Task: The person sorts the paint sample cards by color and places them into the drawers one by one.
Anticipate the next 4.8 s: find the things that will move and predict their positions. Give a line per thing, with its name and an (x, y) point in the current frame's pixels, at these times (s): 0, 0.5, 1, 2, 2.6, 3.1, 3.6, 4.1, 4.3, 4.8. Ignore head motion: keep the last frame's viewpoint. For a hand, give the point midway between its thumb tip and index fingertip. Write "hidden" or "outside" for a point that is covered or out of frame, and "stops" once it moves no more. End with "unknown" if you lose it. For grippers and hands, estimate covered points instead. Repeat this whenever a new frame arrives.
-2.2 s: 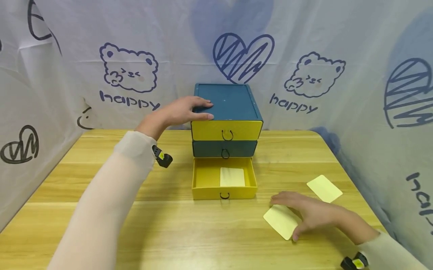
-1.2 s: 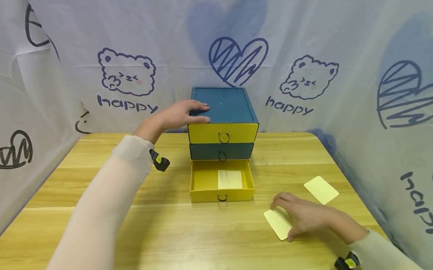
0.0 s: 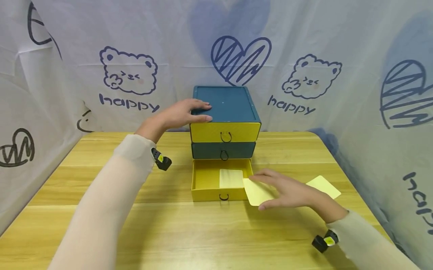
pale yellow paint sample card: (259, 191) (236, 179) (217, 176) (211, 180) stops
right hand: (251, 188) (229, 177) (210, 174) (229, 172) (266, 173) (298, 175) (317, 182) (314, 185) stops

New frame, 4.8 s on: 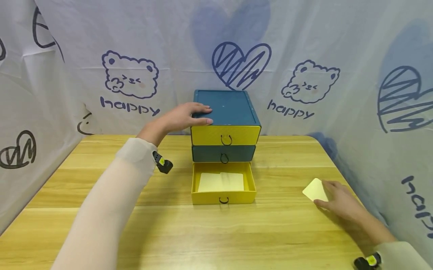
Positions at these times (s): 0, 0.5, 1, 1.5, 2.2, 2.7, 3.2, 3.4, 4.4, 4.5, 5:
pale yellow paint sample card: (318, 193) (313, 189) (293, 179) (264, 178) (235, 178) (232, 178) (233, 183) stops
right hand: (311, 187) (305, 184) (286, 175) (257, 175) (230, 177) (228, 178) (233, 176) (233, 183) (224, 199) (222, 199) (219, 197)

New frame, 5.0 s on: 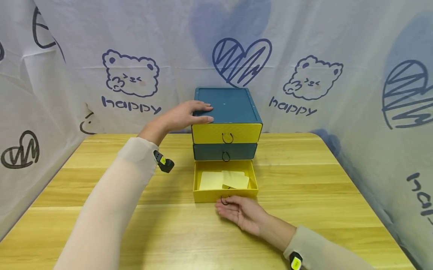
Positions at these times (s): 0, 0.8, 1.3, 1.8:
yellow drawer with black loop handle: (225, 185) (226, 180) (224, 170) (224, 161)
right hand: (222, 195) (220, 192) (218, 180) (218, 171)

